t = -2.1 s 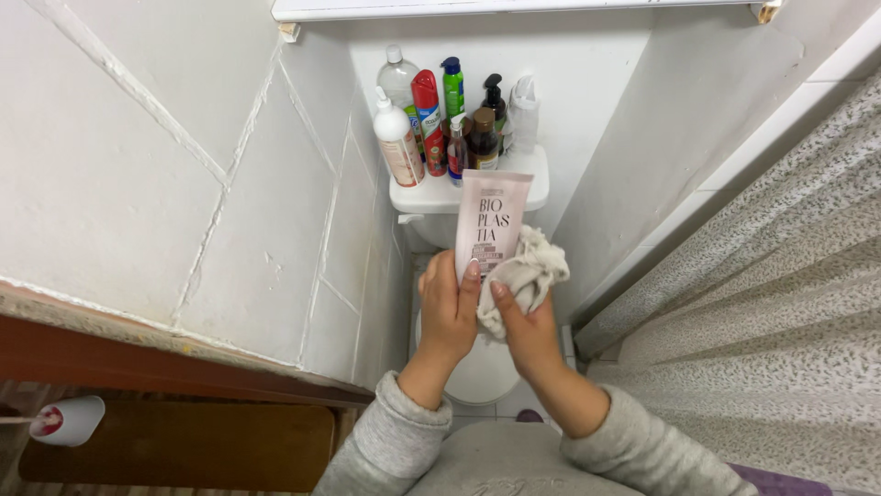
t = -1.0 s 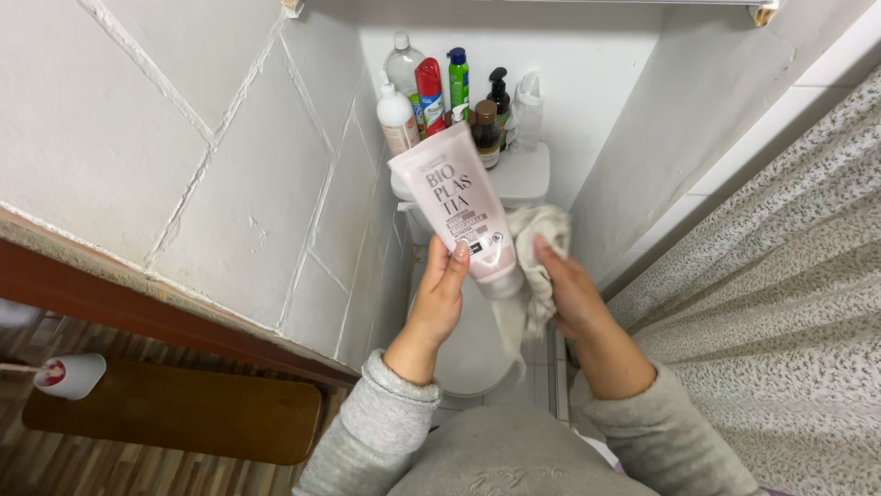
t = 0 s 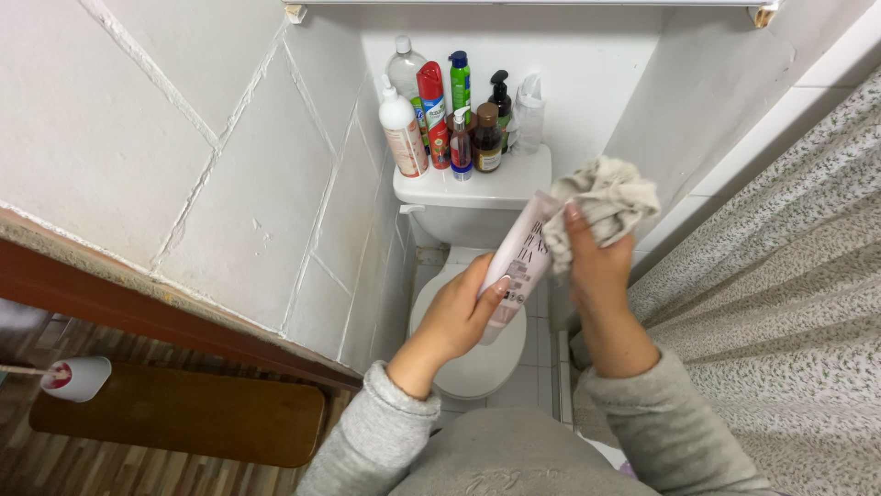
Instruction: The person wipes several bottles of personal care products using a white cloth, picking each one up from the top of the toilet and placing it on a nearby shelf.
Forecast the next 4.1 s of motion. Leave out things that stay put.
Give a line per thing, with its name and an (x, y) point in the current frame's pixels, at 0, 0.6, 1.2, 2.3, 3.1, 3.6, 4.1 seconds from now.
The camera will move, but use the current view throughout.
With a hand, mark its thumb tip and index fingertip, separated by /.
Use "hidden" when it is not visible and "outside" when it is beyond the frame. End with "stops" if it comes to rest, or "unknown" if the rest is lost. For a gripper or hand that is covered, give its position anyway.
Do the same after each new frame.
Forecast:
pink Bioplastia tube: (520, 262) (507, 277) (507, 222) (446, 210) (436, 202) (501, 245) (511, 265)
white cloth: (603, 204) (523, 227) (538, 246) (521, 255) (504, 260) (554, 203) (599, 184)
left hand: (503, 282)/(505, 255) (497, 294)/(491, 267) (489, 266)/(478, 236) (453, 262)/(441, 238) (474, 240)/(440, 222) (494, 268)/(484, 233) (499, 283)/(496, 242)
right hand: (574, 208)/(582, 194) (519, 240)/(536, 206) (506, 248)/(510, 226) (504, 267)/(485, 253) (482, 278)/(483, 244) (525, 219)/(528, 198) (574, 195)/(581, 176)

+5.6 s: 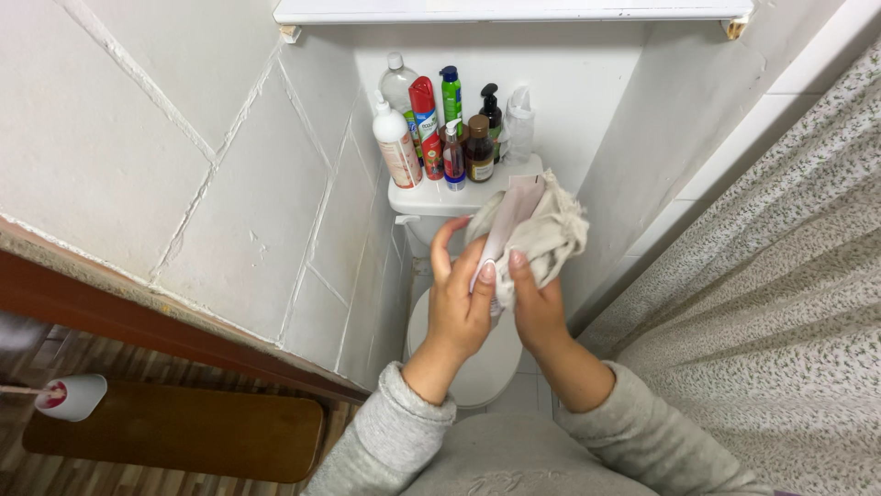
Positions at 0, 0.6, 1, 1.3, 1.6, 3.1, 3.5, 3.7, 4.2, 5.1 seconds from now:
pink Bioplastia tube: (507, 231) (515, 227) (521, 233) (525, 230) (523, 243) (508, 218) (510, 242) (501, 233) (459, 255) (454, 260)
white cloth: (549, 234) (547, 227) (573, 212) (574, 218) (580, 202) (547, 246) (578, 194) (531, 251) (568, 219) (568, 223)
left hand: (487, 265)/(491, 235) (507, 275)/(498, 224) (503, 279)/(489, 234) (491, 266)/(490, 238) (494, 272)/(489, 241) (470, 255)/(470, 227) (489, 275)/(480, 247) (471, 267)/(461, 238) (428, 280)/(433, 256) (415, 286)/(434, 262)
right hand: (525, 251)/(529, 220) (522, 257)/(510, 228) (531, 231)/(533, 205) (542, 227)/(551, 204) (574, 216)/(571, 197) (529, 250)/(529, 225) (553, 198)/(562, 181) (510, 256)/(533, 228) (550, 246)/(591, 217) (542, 248)/(581, 215)

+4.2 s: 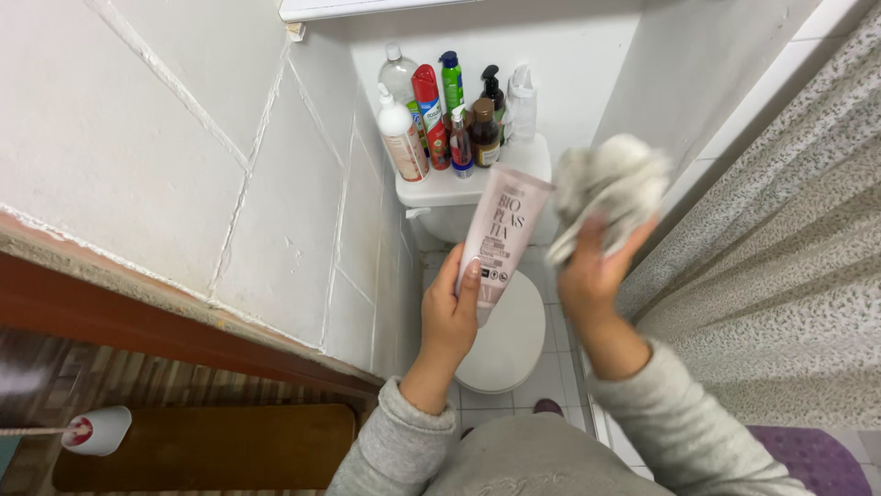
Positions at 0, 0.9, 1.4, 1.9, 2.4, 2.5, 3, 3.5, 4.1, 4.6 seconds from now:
pink Bioplastia tube: (501, 237) (498, 242) (531, 222) (559, 189) (549, 156) (558, 146) (559, 179) (511, 222) (509, 231) (475, 204)
white cloth: (608, 190) (609, 194) (600, 177) (642, 103) (632, 124) (617, 141) (614, 160) (614, 182) (545, 247) (523, 271)
left hand: (474, 264)/(472, 241) (463, 271)/(476, 247) (510, 250)/(504, 226) (540, 211)/(530, 186) (519, 177)/(516, 156) (531, 174)/(524, 154) (536, 211)/(529, 186) (487, 255)/(489, 229) (487, 278)/(482, 248) (488, 252)/(486, 234)
right hand: (594, 218)/(630, 186) (584, 221)/(621, 185) (583, 189)/(601, 165) (634, 107)/(657, 84) (662, 106)/(641, 94) (651, 129)/(613, 114) (591, 167)/(596, 146) (626, 184)/(613, 166) (526, 249)/(535, 224) (525, 242)/(501, 240)

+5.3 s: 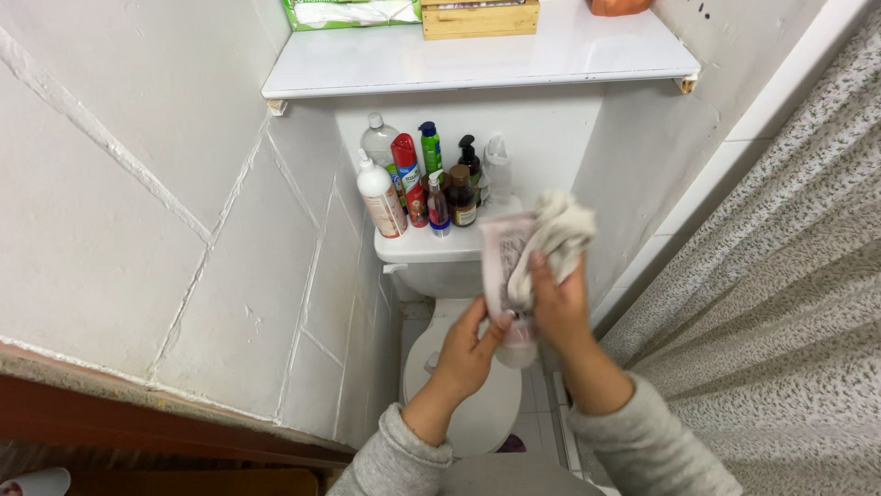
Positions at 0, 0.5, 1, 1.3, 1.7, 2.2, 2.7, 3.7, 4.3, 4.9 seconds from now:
pink Bioplastia tube: (509, 278) (523, 254) (531, 234) (525, 229) (540, 237) (539, 166) outside outside stops
white cloth: (556, 241) (571, 216) (598, 171) (618, 154) (579, 168) (579, 188) outside hidden (568, 20) outside
left hand: (506, 317)/(508, 297) (509, 284)/(506, 262) (502, 261)/(505, 244) (496, 251)/(498, 238) (514, 257)/(515, 245) (509, 208)/(502, 183) (560, 98)/(546, 57) (477, 54)/(466, 28) (477, 63)/(466, 36) (484, 50)/(473, 23)
right hand: (533, 256)/(543, 225) (543, 227)/(560, 204) (575, 187)/(598, 164) (611, 169)/(613, 155) (571, 177)/(582, 160) (561, 190)/(554, 172) outside outside (571, 21)/outside outside

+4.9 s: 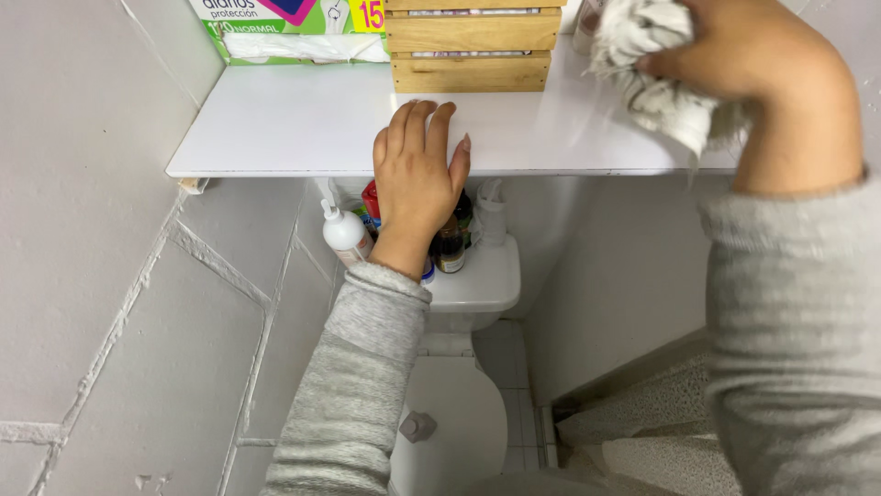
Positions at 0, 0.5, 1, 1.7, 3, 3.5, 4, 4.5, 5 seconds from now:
white cloth: (658, 69) (492, 380) (465, 432) (455, 411) outside outside outside outside outside
pale pink square bottle: (417, 427) (417, 427) (417, 427) (432, 417) (401, 477) (418, 487) (430, 484) (369, 489) (389, 495)
left hand: (465, 143)/(451, 108) (390, 350)/(387, 334) (426, 448)/(409, 413) (450, 423)/(439, 406) outside/(365, 456) outside/(444, 468) outside/(429, 456) outside/(346, 450) outside/(364, 441)
right hand: (642, 75)/(647, 32) (497, 375)/(487, 353) (471, 415)/(473, 408) (448, 426)/(462, 395) outside/(469, 487) outside outside outside/(452, 493) outside/(562, 483)

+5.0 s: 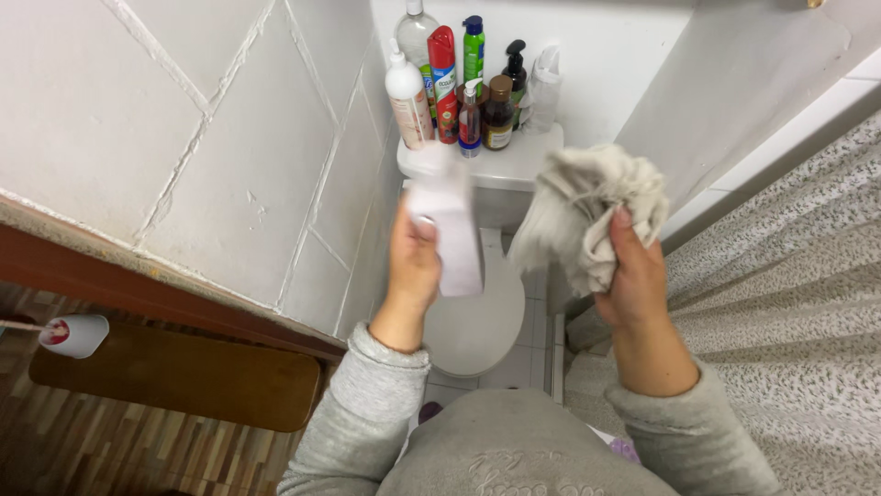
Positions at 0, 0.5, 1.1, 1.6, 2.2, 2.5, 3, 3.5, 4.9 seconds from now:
white cloth: (595, 214) (509, 237) (509, 259) (512, 233) (722, 76) outside outside outside (533, 235)
pale pink square bottle: (447, 223) (496, 279) (458, 219) (453, 176) outside outside outside outside hidden
left hand: (434, 227)/(431, 177) (525, 298)/(517, 248) (434, 238)/(441, 176) (446, 213)/(418, 145) outside outside outside outside (433, 209)/(425, 221)
right hand: (615, 220)/(593, 200) (525, 255)/(516, 229) (466, 292)/(468, 275) (468, 258)/(500, 214) (684, 110)/(699, 88) outside outside outside (554, 209)/(550, 193)

